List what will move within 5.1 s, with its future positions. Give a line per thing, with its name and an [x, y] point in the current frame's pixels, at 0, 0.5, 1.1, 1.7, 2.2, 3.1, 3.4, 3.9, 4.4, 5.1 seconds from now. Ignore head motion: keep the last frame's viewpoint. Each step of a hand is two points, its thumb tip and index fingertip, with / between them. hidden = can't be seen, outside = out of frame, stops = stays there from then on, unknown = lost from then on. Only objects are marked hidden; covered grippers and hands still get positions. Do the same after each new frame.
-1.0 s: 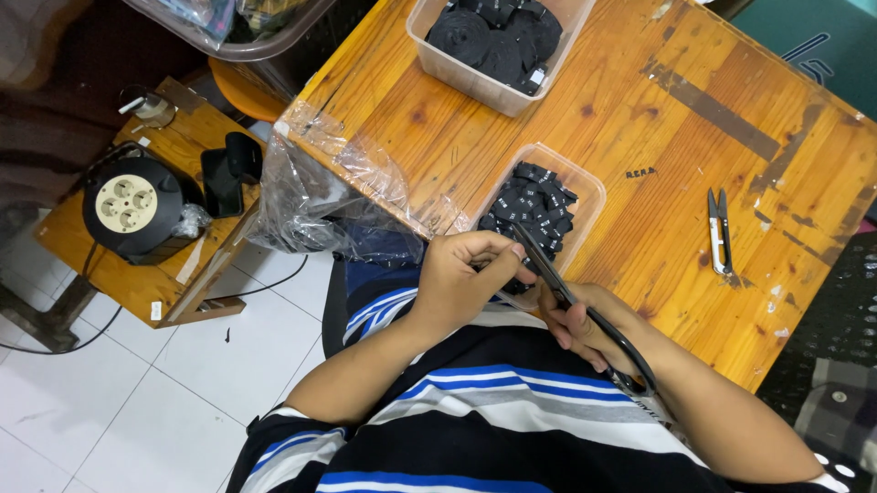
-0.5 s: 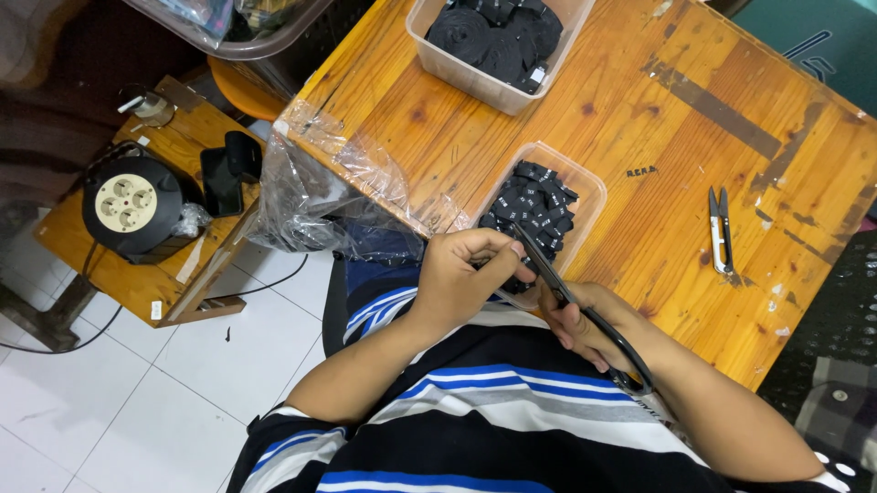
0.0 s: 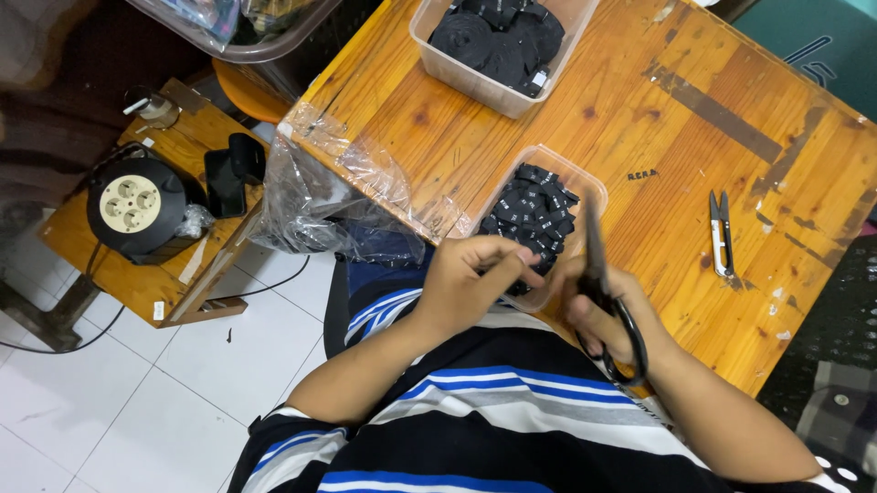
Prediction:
large black scissors: [599, 288] [618, 279] [602, 304] [570, 300] [567, 298] [565, 301] [583, 293] [619, 279] [590, 299] [573, 303]
black label ribbon strip: [532, 263] [559, 283] [507, 245] [519, 246] [519, 250] [519, 252] [524, 258] [559, 279] [498, 234] [525, 251]
left hand: [526, 253]/[538, 261] [552, 291]/[563, 291] [510, 233]/[520, 232] [511, 240]/[520, 238] [512, 246]/[523, 247] [512, 243]/[520, 249] [522, 249]/[530, 253] [556, 289]/[559, 290] [494, 226]/[498, 219] [521, 246]/[528, 244]
right hand: [568, 294]/[555, 302] [573, 282]/[567, 279] [592, 365]/[571, 313] [585, 317]/[553, 331] [574, 298]/[555, 338] [557, 299]/[555, 341] [559, 299]/[547, 316] [573, 277]/[567, 276] [586, 370]/[559, 317] [575, 339]/[550, 327]

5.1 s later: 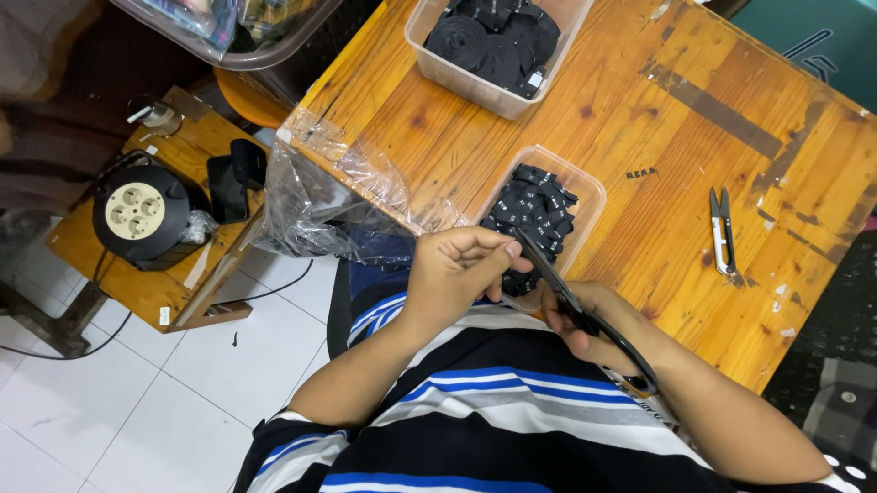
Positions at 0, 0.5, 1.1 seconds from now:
right hand: [572, 340]/[549, 328] [562, 300]/[560, 343] [554, 299]/[542, 310]

